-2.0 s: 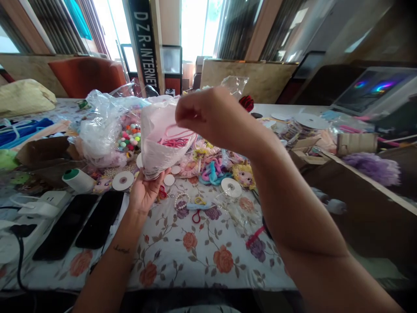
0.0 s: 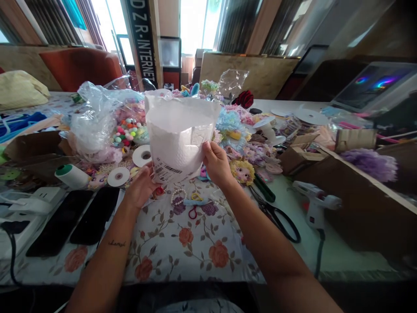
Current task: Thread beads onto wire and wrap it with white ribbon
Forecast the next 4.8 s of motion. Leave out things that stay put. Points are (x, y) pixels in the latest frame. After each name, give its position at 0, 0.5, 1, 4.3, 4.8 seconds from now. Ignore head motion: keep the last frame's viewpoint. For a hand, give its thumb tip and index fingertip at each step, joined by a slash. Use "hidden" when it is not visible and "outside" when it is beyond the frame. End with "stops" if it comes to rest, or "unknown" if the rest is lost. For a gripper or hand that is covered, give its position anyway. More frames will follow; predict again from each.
white padded mailer bag: (180, 139) (143, 134) hidden outside outside
light blue fuzzy strip: (195, 203) (195, 203) (188, 190) (181, 177) (181, 177)
left hand: (155, 170)/(155, 157) (156, 179)/(136, 156) unknown
right hand: (205, 142)/(206, 155) (192, 172)/(193, 165) (194, 183)/(195, 187) unknown

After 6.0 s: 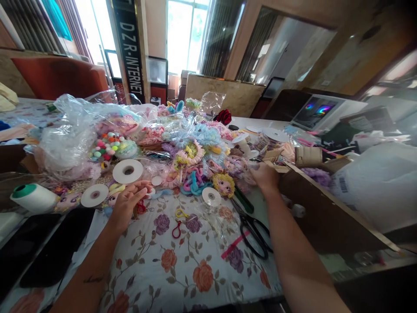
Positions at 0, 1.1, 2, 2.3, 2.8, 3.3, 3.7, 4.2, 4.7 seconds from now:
small clear plastic box of findings: (253, 165) (172, 204) (178, 209) (176, 208) (175, 207) (166, 213) (163, 219) (168, 223) (170, 211)
left hand: (147, 188)/(150, 182) (173, 217)/(172, 192) (177, 216)/(177, 194) (178, 221)/(176, 194) (170, 213)/(172, 189) (156, 198)/(179, 200) (157, 203)/(174, 206) (163, 201)/(180, 212) (160, 195)/(182, 208)
right hand: (253, 167)/(256, 168) (176, 215)/(176, 192) (171, 220)/(177, 201) (175, 220)/(175, 200) (172, 219)/(177, 193) (165, 226)/(167, 200) (161, 232)/(161, 211) (172, 214)/(168, 207) (180, 191)/(178, 191)

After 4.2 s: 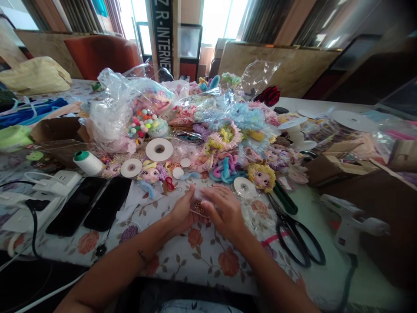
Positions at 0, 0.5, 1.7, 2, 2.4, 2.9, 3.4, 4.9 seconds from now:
small clear plastic box of findings: (199, 206) (200, 195) (198, 190) (197, 191) (199, 189) (200, 188) (200, 188) (205, 191)
left hand: (193, 184)/(211, 198) (191, 178)/(214, 194) (197, 198)/(199, 182) (197, 189)/(199, 184) (199, 196)/(200, 183) (196, 181)/(199, 181) (194, 182)/(199, 180) (199, 196)/(202, 198)
right hand: (204, 199)/(200, 191) (214, 176)/(209, 176) (202, 206)/(210, 194) (202, 208)/(209, 194) (203, 207)/(210, 193) (204, 205)/(211, 191) (204, 204)/(212, 189) (205, 204)/(213, 193)

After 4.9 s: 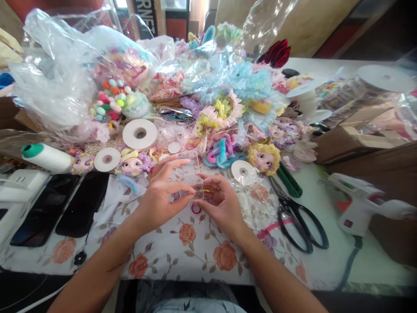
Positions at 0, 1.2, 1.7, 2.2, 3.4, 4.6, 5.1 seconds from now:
small clear plastic box of findings: (195, 184) (194, 195) (191, 194) (223, 162) (197, 197) (211, 171) (194, 179)
left hand: (189, 191)/(192, 194) (192, 197)/(194, 203) (189, 190)/(192, 194) (182, 184)/(182, 187) (191, 195)/(193, 200) (182, 192)/(185, 194) (172, 169)/(184, 156)
right hand: (195, 200)/(207, 185) (189, 206)/(197, 191) (189, 206)/(198, 190) (219, 179)/(238, 171) (191, 205)/(196, 192) (214, 184)/(229, 172) (199, 202)/(214, 182)

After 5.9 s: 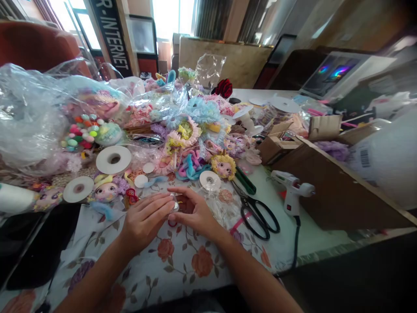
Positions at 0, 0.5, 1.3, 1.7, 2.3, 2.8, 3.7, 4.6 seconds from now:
small clear plastic box of findings: (174, 203) (258, 143) hidden hidden hidden hidden hidden hidden
green-handled needle-nose pliers: hidden hidden hidden hidden hidden hidden (254, 90) (150, 191)
left hand: (167, 213)/(177, 204) (157, 199)/(158, 185) (125, 197)/(131, 204) (140, 190)/(138, 201) (147, 191)/(149, 190) (149, 191)/(150, 189) (143, 188)/(151, 183) (152, 196)/(158, 185)
right hand: (169, 222)/(169, 192) (252, 144)/(260, 139) (227, 148)/(225, 147) (251, 131)/(254, 130) unknown

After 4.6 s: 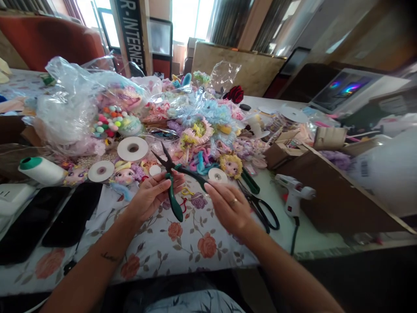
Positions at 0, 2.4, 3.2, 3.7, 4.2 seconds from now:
green-handled needle-nose pliers: (173, 174) (173, 178) (187, 233) (187, 228) (187, 228)
red keychain clasp: (184, 207) (184, 207) (184, 207) (176, 193) (175, 191)
left hand: (171, 181)/(176, 173) (172, 180)/(172, 174) (182, 194)/(176, 194) (183, 197)/(181, 198) (181, 194)/(184, 190)
right hand: (212, 197)/(205, 186) (224, 204)/(231, 175) (209, 243)/(191, 224) (197, 203)/(192, 195) (182, 194)/(180, 187)

